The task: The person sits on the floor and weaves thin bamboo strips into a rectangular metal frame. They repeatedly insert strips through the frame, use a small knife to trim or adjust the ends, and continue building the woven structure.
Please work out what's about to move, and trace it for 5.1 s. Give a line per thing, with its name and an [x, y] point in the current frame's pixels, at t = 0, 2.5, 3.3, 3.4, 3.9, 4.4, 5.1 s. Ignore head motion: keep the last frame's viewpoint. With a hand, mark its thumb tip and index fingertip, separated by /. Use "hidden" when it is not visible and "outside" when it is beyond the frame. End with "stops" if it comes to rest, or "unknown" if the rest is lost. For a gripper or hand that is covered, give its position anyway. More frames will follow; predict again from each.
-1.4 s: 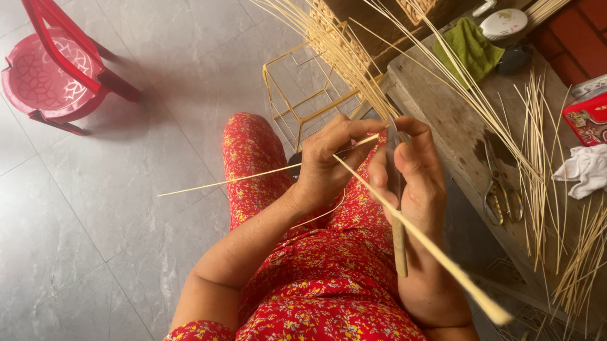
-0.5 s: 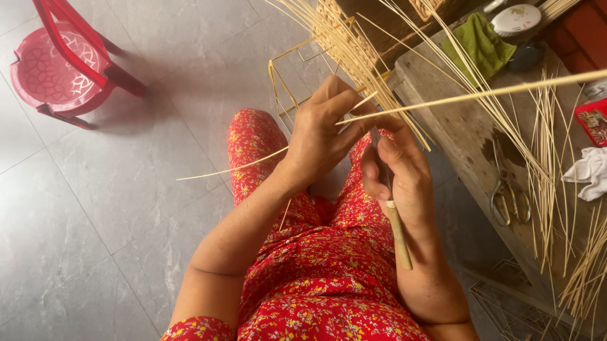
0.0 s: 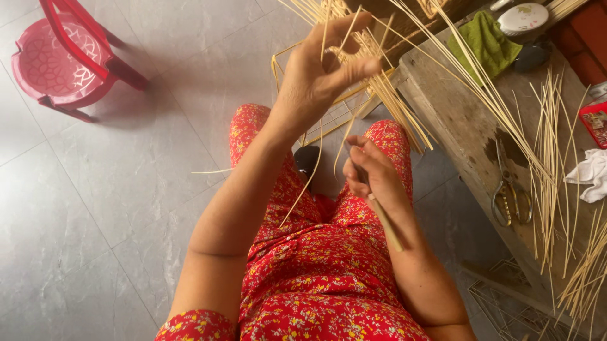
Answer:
small knife with wooden handle: [373, 199] [369, 137] [360, 140] [347, 149] [396, 131] hidden hidden
bunch of thin split bamboo strips: [321, 133] [322, 77] [356, 105] [347, 104] [398, 99] [563, 101] hidden
long thin bamboo strip: hidden hidden hidden hidden [424, 19] [322, 12] [278, 59]
left hand: [377, 68]/[368, 26] [334, 7]/[325, 17] unknown
right hand: [355, 148]/[347, 141] [349, 128]/[353, 107] [336, 115]/[329, 121] [329, 130]/[317, 121] [379, 102]/[372, 105] [547, 48]/[542, 42] [354, 155]/[350, 150]

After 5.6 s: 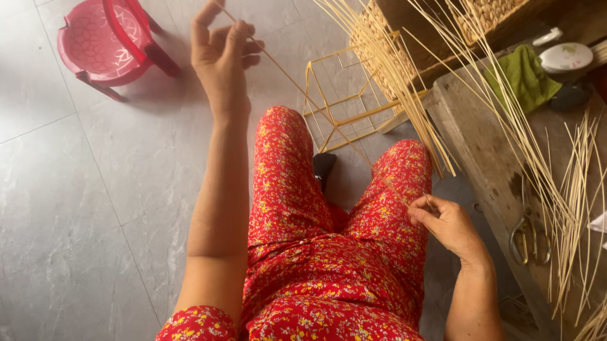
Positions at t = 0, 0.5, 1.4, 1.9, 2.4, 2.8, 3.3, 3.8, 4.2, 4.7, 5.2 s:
small knife with wooden handle: hidden [421, 198] [407, 167] [441, 238] [441, 247] [441, 248] [441, 247] [439, 247] [444, 245] [425, 235] [395, 227]
long thin bamboo strip: [299, 90] [374, 117] [352, 135] [434, 164] [438, 175] [437, 176] [438, 172] [436, 169] [435, 167] [421, 159] [384, 130]
left hand: [242, 23]/[223, 2] [415, 210]/[437, 205] [420, 221]/[437, 221] [425, 173]/[432, 159] [427, 184]/[434, 167] [424, 185]/[434, 169] [423, 181]/[434, 166] [419, 175]/[429, 165] [416, 177]/[427, 164] [415, 166]/[423, 149] [420, 116]/[420, 67]
right hand: [411, 210]/[409, 210] [399, 173]/[402, 176] [397, 156]/[386, 159] [481, 210]/[463, 164] [468, 201]/[448, 170] [464, 199]/[448, 172] [462, 193]/[448, 170] [456, 188]/[445, 169] [460, 184]/[449, 164] [428, 171]/[415, 156] [371, 168]/[367, 167]

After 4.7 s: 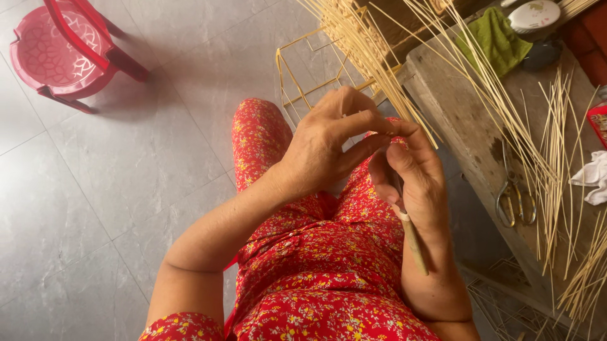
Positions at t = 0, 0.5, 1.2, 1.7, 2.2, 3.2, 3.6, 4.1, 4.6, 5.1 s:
small knife with wooden handle: [402, 210] [377, 206] [378, 199] [367, 202] [389, 176] [405, 101] [410, 80] [405, 76] [419, 72] [416, 227]
long thin bamboo strip: [389, 134] [351, 111] [366, 108] [340, 91] [405, 99] [558, 118] hidden hidden hidden hidden
pale bamboo strip: hidden hidden hidden hidden hidden hidden hidden hidden [383, 70] [313, 127]
left hand: [383, 142]/[388, 125] [379, 90]/[373, 40] [399, 55]/[398, 56] unknown
right hand: [398, 146]/[384, 133] [347, 151]/[343, 150] [348, 151]/[345, 154] [342, 169]/[340, 172] [379, 141]/[377, 124] [504, 83]/[515, 81] [405, 80]/[411, 86] [401, 78]/[406, 82] [397, 79]/[397, 81] [365, 176]/[368, 174]

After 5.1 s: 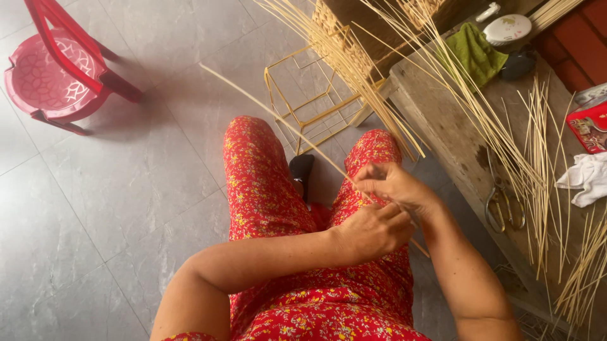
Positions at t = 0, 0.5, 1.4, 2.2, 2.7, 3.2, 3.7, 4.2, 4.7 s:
small knife with wooden handle: [408, 232] [399, 226] [403, 235] [424, 223] [422, 223] [424, 223] [421, 222] [435, 217] [398, 211]
pale bamboo strip: [303, 138] [341, 168] [416, 143] [421, 153] [421, 154] [417, 156] [412, 155] [408, 153] [391, 146]
left hand: [394, 239]/[399, 231] [403, 218]/[418, 210] [387, 168]/[412, 137] [386, 173]/[415, 144] [386, 174]/[415, 147] [382, 171]/[412, 151] [382, 167]/[405, 148] [379, 165]/[393, 156] [375, 153]/[382, 112]
right hand: [356, 184]/[359, 182] [370, 174]/[363, 177] [440, 205]/[406, 175] [439, 182]/[432, 148] [436, 181]/[430, 154] [436, 177]/[425, 152] [425, 172]/[418, 151] [442, 169]/[433, 146] [392, 159]/[380, 141]

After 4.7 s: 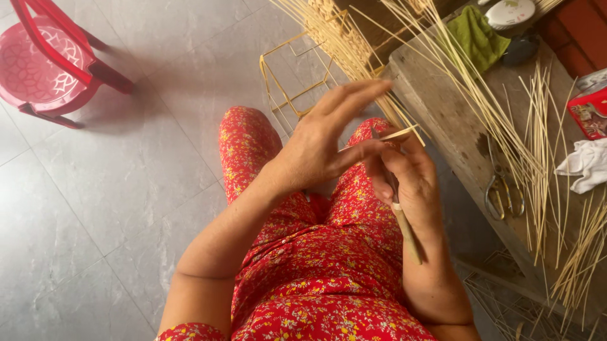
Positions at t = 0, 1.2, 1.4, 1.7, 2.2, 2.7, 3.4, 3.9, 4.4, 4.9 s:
small knife with wooden handle: [396, 202] [373, 190] [367, 193] [356, 204] [358, 201] [375, 182] [511, 116] [354, 188] [366, 201] [394, 194]
pale bamboo strip: [389, 136] [361, 102] [357, 101] [335, 94] [301, 99] [331, 122] [303, 86] [336, 148] [334, 153] [379, 124]
split half of bamboo strip: hidden hidden hidden hidden hidden [353, 134] [492, 101] hidden hidden hidden
left hand: [372, 144]/[380, 101] [370, 104]/[374, 101] [365, 96]/[370, 95] [349, 33]/[362, 32] [291, 5]/[297, 11] [336, 37]/[335, 14] [307, 68]/[311, 54] [352, 118]/[354, 107] [365, 113]/[374, 84] [371, 139]/[373, 121]
right hand: [390, 149]/[378, 131] [351, 146]/[345, 142] [346, 152]/[339, 148] [332, 174]/[326, 172] [344, 172]/[336, 170] [355, 137]/[355, 141] [495, 109]/[493, 114] [335, 155]/[332, 159] [353, 156]/[341, 164] [406, 141]/[386, 119]

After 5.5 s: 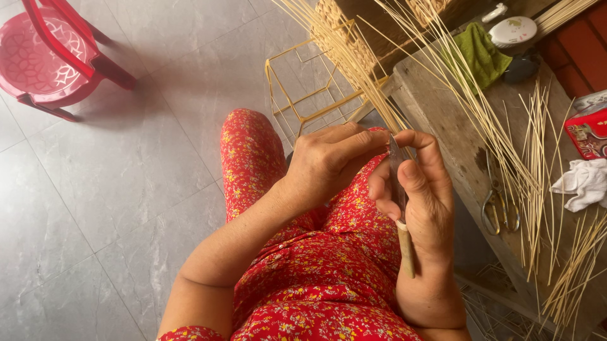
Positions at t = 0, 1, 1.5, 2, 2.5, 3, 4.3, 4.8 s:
small knife with wooden handle: [401, 210] [402, 212] [400, 214] [408, 231] [410, 237] [399, 222] [367, 214] [353, 221]
pale bamboo strip: [388, 141] [387, 142] [385, 141] [391, 159] [397, 161] [394, 149] [359, 128] [331, 116]
left hand: [373, 151]/[385, 136] [373, 149]/[385, 133] [371, 154]/[380, 140] [379, 170]/[384, 158] [379, 168]/[385, 161] [385, 155]/[391, 143] [376, 106]/[379, 112] unknown
right hand: [411, 158]/[395, 140] [408, 153]/[393, 141] [402, 157]/[389, 143] [406, 167]/[390, 156] [408, 170]/[390, 159] [390, 155]/[378, 154] [341, 170]/[336, 170] [330, 187]/[326, 190]

